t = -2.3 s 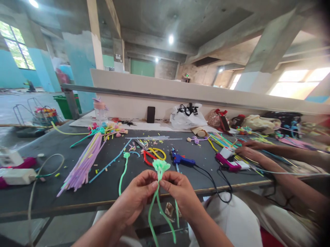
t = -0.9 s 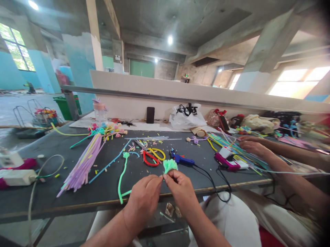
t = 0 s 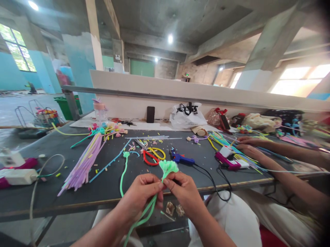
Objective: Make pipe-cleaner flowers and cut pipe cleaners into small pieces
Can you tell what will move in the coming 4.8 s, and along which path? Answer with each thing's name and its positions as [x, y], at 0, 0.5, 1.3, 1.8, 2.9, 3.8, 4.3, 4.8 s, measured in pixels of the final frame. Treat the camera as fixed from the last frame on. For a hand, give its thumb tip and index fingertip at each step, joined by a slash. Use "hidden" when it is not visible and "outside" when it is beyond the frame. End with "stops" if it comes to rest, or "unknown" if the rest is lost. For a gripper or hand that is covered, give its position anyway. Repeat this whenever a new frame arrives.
green pipe-cleaner flower with two stems: [171, 167] [170, 164] [165, 165] [167, 165] [168, 163] [167, 163] [172, 176] [179, 209]
green pipe-cleaner flower with one stem: [164, 165] [164, 163] [157, 165] [156, 167] [154, 165] [157, 162] [163, 168] [176, 230]
left hand: [163, 184]/[160, 192] [161, 176]/[164, 178] [162, 173]/[163, 175] [162, 174]/[163, 176] [161, 181]/[161, 184] [162, 180]/[160, 187] [158, 201]/[155, 206] [160, 222]/[157, 224]
right hand: [163, 180]/[164, 187] [165, 177]/[168, 186] [162, 180]/[160, 186] [164, 178]/[163, 183] [163, 176]/[164, 181] [162, 176]/[163, 176] [163, 189]/[161, 186] [168, 203]/[165, 215]

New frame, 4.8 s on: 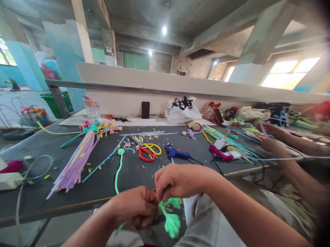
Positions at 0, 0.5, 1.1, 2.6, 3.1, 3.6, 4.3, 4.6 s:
green pipe-cleaner flower with two stems: [174, 203] [162, 183] [167, 171] [168, 174] [167, 172] [165, 173] [159, 175] [158, 173]
green pipe-cleaner flower with one stem: [172, 224] [157, 159] [136, 145] [134, 151] stops
left hand: [156, 216]/[153, 218] [155, 177]/[153, 181] [140, 157]/[138, 159] [167, 185]/[168, 187] [167, 183]/[161, 185] [162, 186]/[158, 190] [164, 190]/[161, 192] [160, 185]/[158, 191]
right hand: [164, 198]/[161, 210] [163, 186]/[162, 189] [177, 179]/[169, 174] [163, 191]/[164, 197] [162, 186]/[166, 195] [164, 189]/[167, 200] [165, 195]/[168, 198] [167, 190]/[166, 198]

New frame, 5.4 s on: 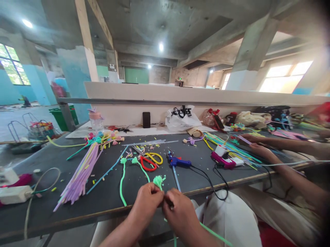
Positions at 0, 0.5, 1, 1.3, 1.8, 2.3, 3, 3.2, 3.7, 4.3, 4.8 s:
green pipe-cleaner flower with two stems: [158, 182] [159, 178] [167, 169] [168, 171] [171, 169] [174, 170] [171, 172] [172, 171] [171, 168] [160, 175] [152, 173]
green pipe-cleaner flower with one stem: [135, 161] [135, 161] [135, 161] [135, 161] [135, 161] [141, 157] [145, 155] [144, 154] [155, 158] [155, 165] [147, 164]
left hand: [163, 192]/[161, 196] [165, 189]/[160, 195] [165, 191]/[165, 192] [166, 194]/[163, 200] [136, 160]/[136, 161] [140, 159]/[137, 158] [142, 157]/[137, 158] [143, 160]/[140, 158] [150, 170]/[151, 175] [149, 188]/[154, 192] [143, 187]/[144, 191]
right hand: [165, 197]/[166, 205] [163, 194]/[169, 203] [167, 187]/[167, 191] [165, 187]/[164, 192] [167, 183]/[169, 191] [168, 183]/[170, 190] [165, 186]/[165, 192] [165, 187]/[167, 192] [165, 183]/[167, 189] [154, 186]/[155, 189] [146, 181]/[148, 188]

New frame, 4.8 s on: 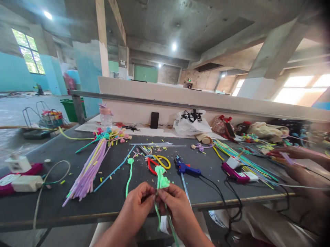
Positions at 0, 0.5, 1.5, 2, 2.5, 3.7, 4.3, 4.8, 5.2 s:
green pipe-cleaner flower with two stems: [164, 182] [165, 189] [176, 193] [179, 196] [181, 192] [183, 188] [180, 188] [178, 189] [181, 189]
green pipe-cleaner flower with one stem: [160, 171] [162, 183] [184, 188] [190, 195] [191, 196] [189, 185] [184, 186] [180, 186] [180, 188]
left hand: [154, 196]/[154, 200] [163, 203]/[160, 202] [170, 202]/[167, 205] [173, 207]/[170, 214] [170, 204]/[170, 212] [175, 198]/[170, 201] [174, 199]/[170, 203] [175, 196]/[169, 200] [174, 195]/[170, 203]
right hand: [158, 190]/[159, 198] [159, 198]/[162, 208] [173, 202]/[171, 203] [174, 205]/[175, 214] [172, 201]/[176, 213] [177, 196]/[174, 193] [174, 197]/[173, 199] [173, 196]/[171, 199] [176, 197]/[172, 193]

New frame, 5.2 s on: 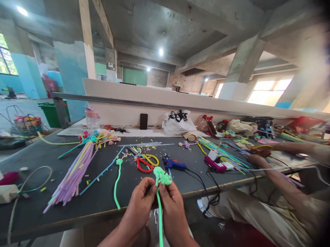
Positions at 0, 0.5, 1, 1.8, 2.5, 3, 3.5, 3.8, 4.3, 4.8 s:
green pipe-cleaner flower with two stems: [164, 178] [163, 180] [165, 182] [170, 178] [173, 179] [172, 179] [166, 195] [176, 176] [176, 181] [175, 180]
green pipe-cleaner flower with one stem: [159, 172] [158, 173] [160, 173] [172, 172] [174, 174] [174, 175] [166, 192] [174, 171] [176, 176] [171, 176]
left hand: [159, 185]/[156, 192] [159, 186]/[154, 193] [159, 184]/[154, 191] [156, 194]/[162, 188] [157, 196]/[162, 190] [159, 185]/[159, 189] [160, 204]/[157, 204] [164, 188]/[163, 186] [165, 191]/[162, 203] [162, 191]/[157, 200]
right hand: [159, 185]/[157, 183] [159, 187]/[156, 183] [159, 187]/[157, 182] [163, 184]/[161, 186] [163, 186]/[163, 186] [163, 184]/[160, 185] [164, 196]/[162, 205] [167, 183]/[167, 186] [167, 188]/[166, 191] [164, 190]/[163, 189]

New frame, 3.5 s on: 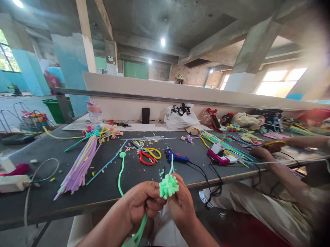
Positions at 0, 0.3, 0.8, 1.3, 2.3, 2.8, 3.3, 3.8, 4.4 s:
green pipe-cleaner flower with two stems: [169, 187] [178, 168] [178, 173] [177, 172] [182, 173] [184, 165] [181, 166] [181, 175] [174, 167]
green pipe-cleaner flower with one stem: [169, 183] [177, 164] [178, 168] [173, 168] [182, 169] [180, 164] [177, 164] [181, 167] [170, 158]
left hand: [162, 195]/[160, 194] [166, 180]/[165, 178] [167, 182]/[164, 193] [164, 183]/[159, 191] [173, 188]/[165, 198] [168, 182]/[165, 171] [165, 177]/[168, 181] [171, 190]/[169, 194] [161, 179]/[164, 183]
right hand: [166, 187]/[164, 195] [170, 175]/[169, 177] [170, 179]/[168, 182] [167, 182]/[166, 181] [173, 181]/[173, 181] [173, 172]/[175, 176] [171, 172]/[173, 179] [173, 184]/[171, 184] [166, 174]/[166, 178]

